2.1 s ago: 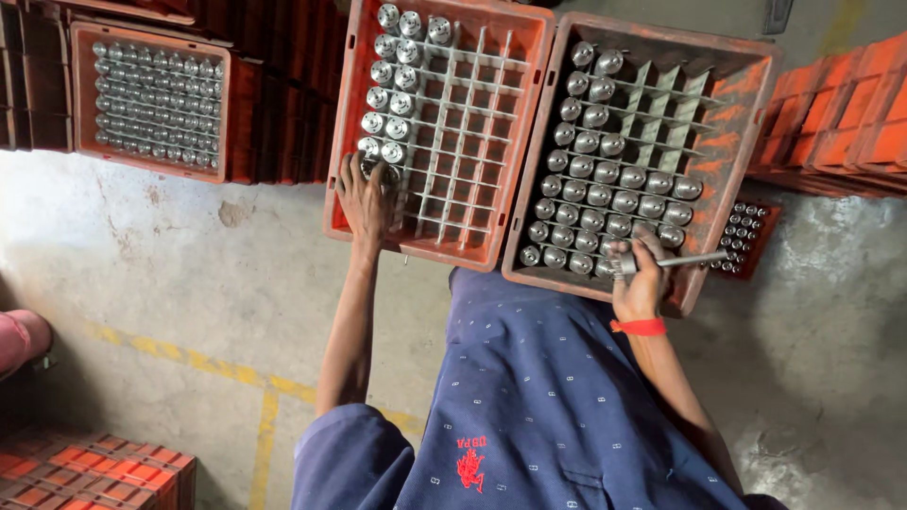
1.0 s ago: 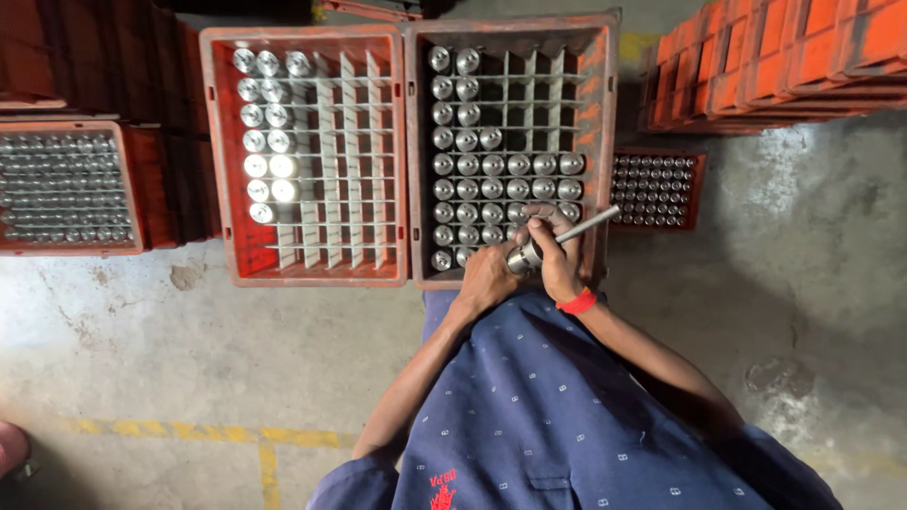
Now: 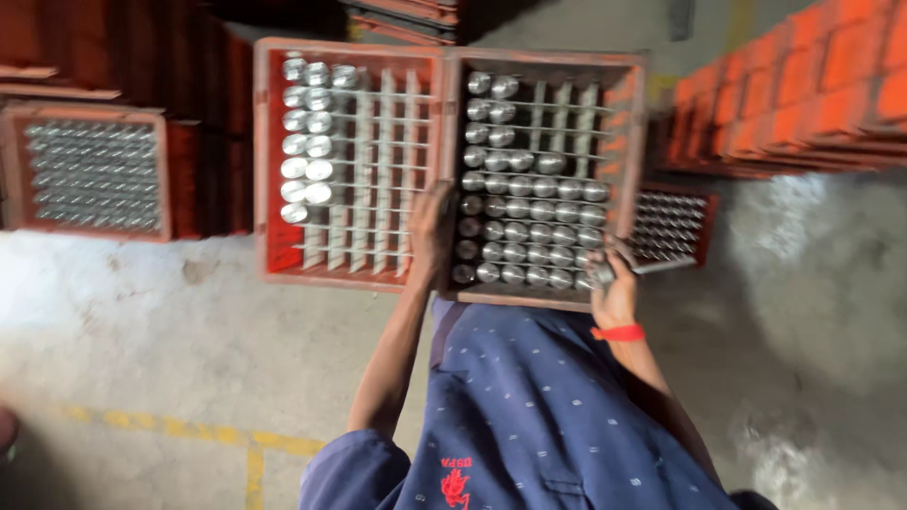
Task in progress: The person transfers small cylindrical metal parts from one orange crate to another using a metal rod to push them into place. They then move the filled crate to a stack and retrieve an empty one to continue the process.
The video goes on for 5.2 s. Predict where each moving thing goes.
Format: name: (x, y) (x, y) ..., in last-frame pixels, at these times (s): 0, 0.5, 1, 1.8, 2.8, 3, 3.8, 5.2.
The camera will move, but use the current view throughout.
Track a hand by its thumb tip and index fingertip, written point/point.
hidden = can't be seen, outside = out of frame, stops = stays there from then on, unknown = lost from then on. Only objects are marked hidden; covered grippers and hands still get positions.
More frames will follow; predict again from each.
metal rod tool with round head: (638, 269) (594, 257) (569, 247) (677, 258) (597, 263) (596, 273) (601, 262) (604, 262)
shiny metal cylinder: (293, 213) (295, 216) (481, 267) (566, 172) (573, 165) stops
shiny metal cylinder: (319, 193) (319, 193) (319, 193) (319, 193) (317, 194) (297, 217) (554, 285) (599, 166)
left hand: (448, 199)/(446, 180) (310, 225)/(287, 202) (496, 272)/(487, 254) (534, 187)/(565, 148) (335, 201)/(313, 180) (335, 220)/(307, 200) (561, 307)/(556, 281) (309, 200)/(287, 175)
right hand: (610, 251)/(609, 240) (568, 244)/(564, 233) (536, 234)/(532, 222) (647, 234)/(650, 222) (567, 251)/(565, 240) (565, 259)/(561, 246) (566, 252)/(560, 242) (575, 248)/(572, 239)

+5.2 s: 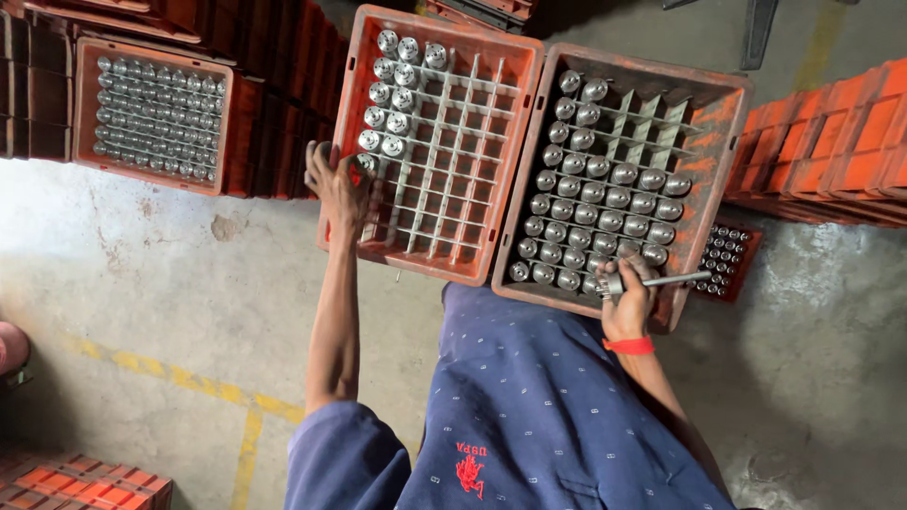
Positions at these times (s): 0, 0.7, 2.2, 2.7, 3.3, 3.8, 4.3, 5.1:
metal rod tool with round head: (652, 282) (648, 265) (677, 307) (642, 292) (644, 295) (745, 321) (727, 342) (679, 308)
shiny metal cylinder: (364, 164) (580, 283) (620, 140) (620, 140) (620, 140) (620, 140) (633, 142) (606, 145)
shiny metal cylinder: (393, 147) (393, 147) (393, 147) (422, 191) (592, 306) (595, 126) (613, 121) (613, 121)
left hand: (368, 174)/(352, 146) (577, 298)/(570, 266) (405, 156)/(383, 123) (460, 194)/(449, 190) (592, 324)/(585, 301) (562, 140)/(588, 102) (633, 156)/(637, 130) (363, 143)/(347, 122)
right hand: (623, 263)/(622, 253) (612, 247)/(608, 237) (650, 283)/(651, 274) (610, 274)/(609, 262) (609, 273)/(599, 268) (722, 292)/(725, 280) (699, 317)/(701, 307) (648, 285)/(648, 276)

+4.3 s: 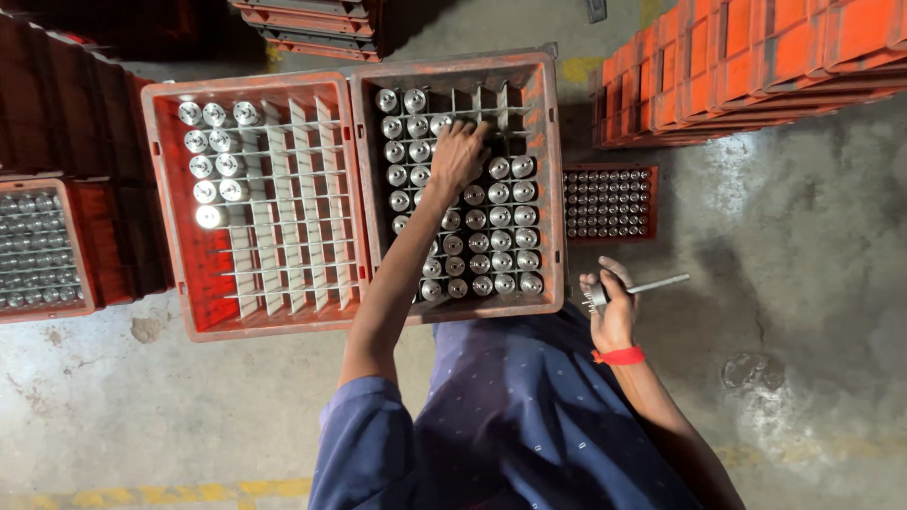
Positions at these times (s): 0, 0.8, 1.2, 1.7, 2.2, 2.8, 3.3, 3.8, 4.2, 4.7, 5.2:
metal rod tool with round head: (635, 289) (583, 272) (555, 263) (570, 280) (526, 245) (593, 233) (608, 264) (577, 272) (555, 270) (522, 253) (624, 234)
shiny metal cylinder: (479, 135) (444, 149) stops
shiny metal cylinder: (210, 217) (210, 217) (215, 217) (195, 223) (451, 275) (489, 258) (440, 99) stops
shiny metal cylinder: (231, 190) (231, 190) (231, 190) (231, 190) (231, 190) (231, 190) (231, 190) (238, 188) (200, 228) (478, 290) (477, 198)
left hand: (493, 144)/(487, 119) (226, 213)/(199, 198) (225, 218)/(192, 200) (212, 221)/(180, 215) (459, 284)/(449, 260) (507, 273)/(487, 244) (429, 140)/(436, 106) (262, 184)/(229, 161) (253, 233)/(246, 212) (495, 302)/(484, 279) (493, 209)/(473, 175)
right hand: (605, 273)/(603, 263) (550, 259)/(547, 250) (523, 257)/(518, 248) (537, 272)/(532, 263) (488, 239)/(483, 229) (559, 220)/(556, 209) (577, 245)/(575, 235) (545, 256)/(543, 249) (524, 263)/(517, 251) (484, 249)/(476, 240) (587, 219)/(588, 206)

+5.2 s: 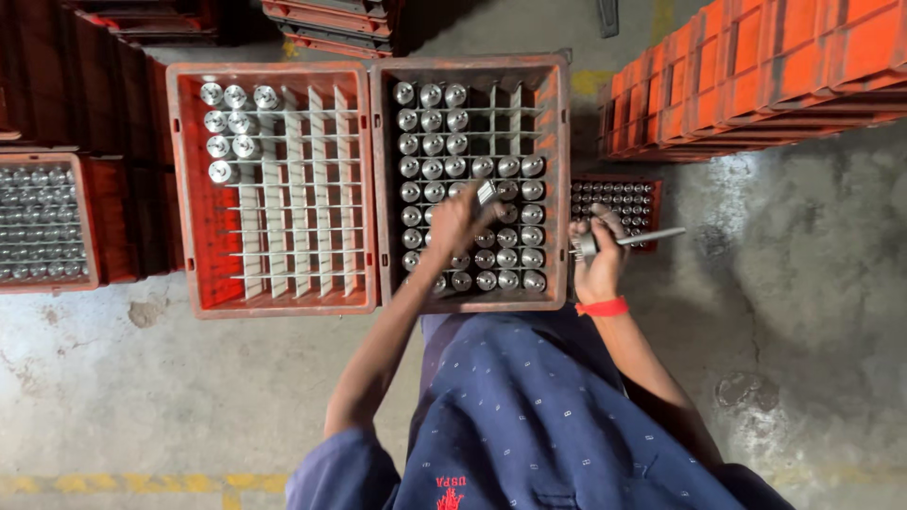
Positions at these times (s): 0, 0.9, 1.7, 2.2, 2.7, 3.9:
metal rod tool with round head: (628, 239) (579, 269) (536, 248) (620, 239) (610, 264) (538, 267)
shiny metal cylinder: (486, 194) (483, 143) stops
shiny metal cylinder: (220, 171) (227, 171) (480, 287) (498, 222) (509, 142) (509, 142)
shiny metal cylinder: (244, 146) (244, 146) (244, 146) (244, 146) (244, 146) (343, 210)
left hand: (501, 208)/(482, 174) (247, 169)/(218, 148) (495, 301)/(487, 283) (515, 242)/(493, 208) (473, 182)/(494, 153) (379, 214)/(374, 217)
right hand: (592, 223)/(594, 210) (548, 257)/(548, 246) (497, 242)/(491, 232) (583, 219)/(584, 209) (578, 247)/(578, 236) (506, 258)/(502, 248)

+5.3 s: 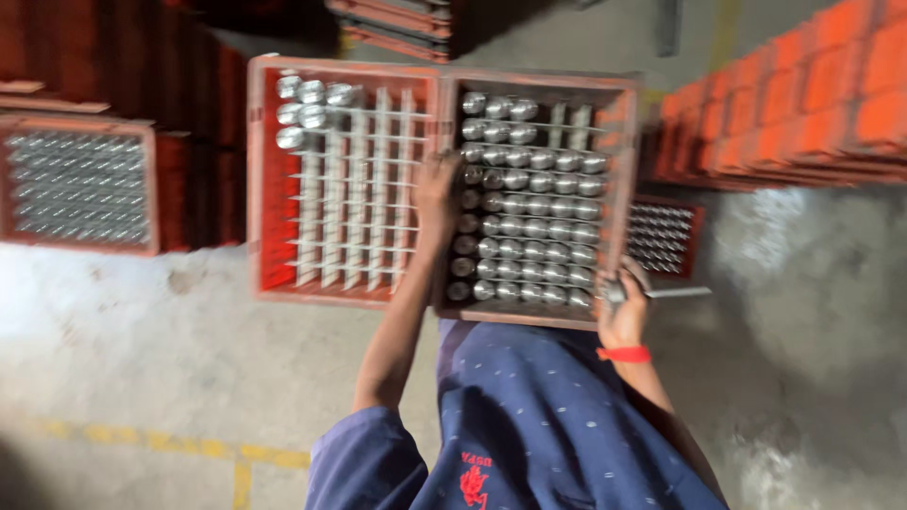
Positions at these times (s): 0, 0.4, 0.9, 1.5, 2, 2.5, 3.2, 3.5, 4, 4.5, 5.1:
metal rod tool with round head: (655, 293) (627, 294) (578, 271) (598, 269) (662, 294) (640, 313) (587, 292) (580, 264) (599, 269) (675, 306) (632, 306)
shiny metal cylinder: (291, 139) (294, 139) (425, 237) (543, 299) (540, 135) stops
shiny metal cylinder: (340, 95) (340, 95) (340, 95) (340, 95) (340, 95) (340, 95) (400, 167) (505, 286) (537, 299) (545, 111) (550, 110)
left hand: (451, 171)/(458, 149) (309, 138)/(287, 114) (458, 238)/(448, 248) (555, 321)/(548, 291) (525, 148)/(556, 114) (341, 120)/(323, 83) (433, 176)/(428, 187) (514, 303)/(513, 284) (550, 323)/(550, 299) (525, 127)/(547, 79) (332, 128)/(302, 97)
right hand: (623, 272)/(621, 259) (597, 274)/(599, 264) (543, 259)/(542, 244) (564, 259)/(559, 249) (632, 273)/(633, 262) (610, 292)/(611, 283) (556, 280)/(558, 268) (541, 251)/(539, 238) (560, 260)/(557, 252) (647, 280)/(649, 270) (602, 286)/(603, 276)

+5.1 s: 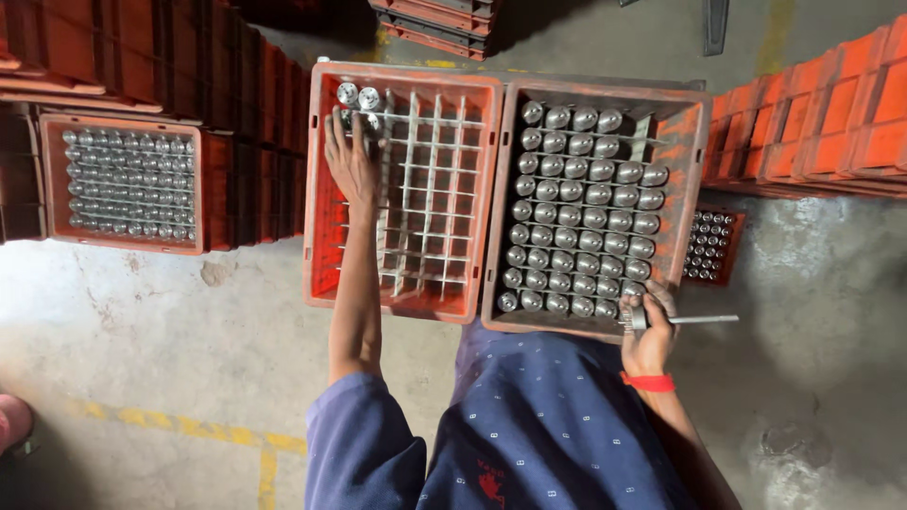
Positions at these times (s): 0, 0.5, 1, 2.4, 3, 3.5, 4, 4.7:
metal rod tool with round head: (680, 320) (653, 317) (623, 272) (710, 321) (671, 327) (626, 276) (627, 285) (709, 317)
shiny metal cylinder: (370, 123) (355, 154) (557, 301) (631, 148) stops
shiny metal cylinder: (346, 118) (346, 118) (346, 118) (346, 118) (345, 124) (531, 286) (581, 309) (631, 120)
left hand: (380, 132)/(353, 101) (381, 152)/(350, 136) (556, 312)/(553, 287) (393, 152)/(375, 115) (351, 126)/(328, 107) (540, 294)/(531, 267) (589, 329)/(575, 302) (589, 146)/(629, 105)
right hand: (648, 297)/(650, 287) (621, 296)/(620, 284) (582, 262)/(579, 251) (677, 295)/(679, 284) (639, 303)/(639, 292) (587, 264)/(584, 250) (588, 278)/(580, 272) (683, 289)/(685, 277)

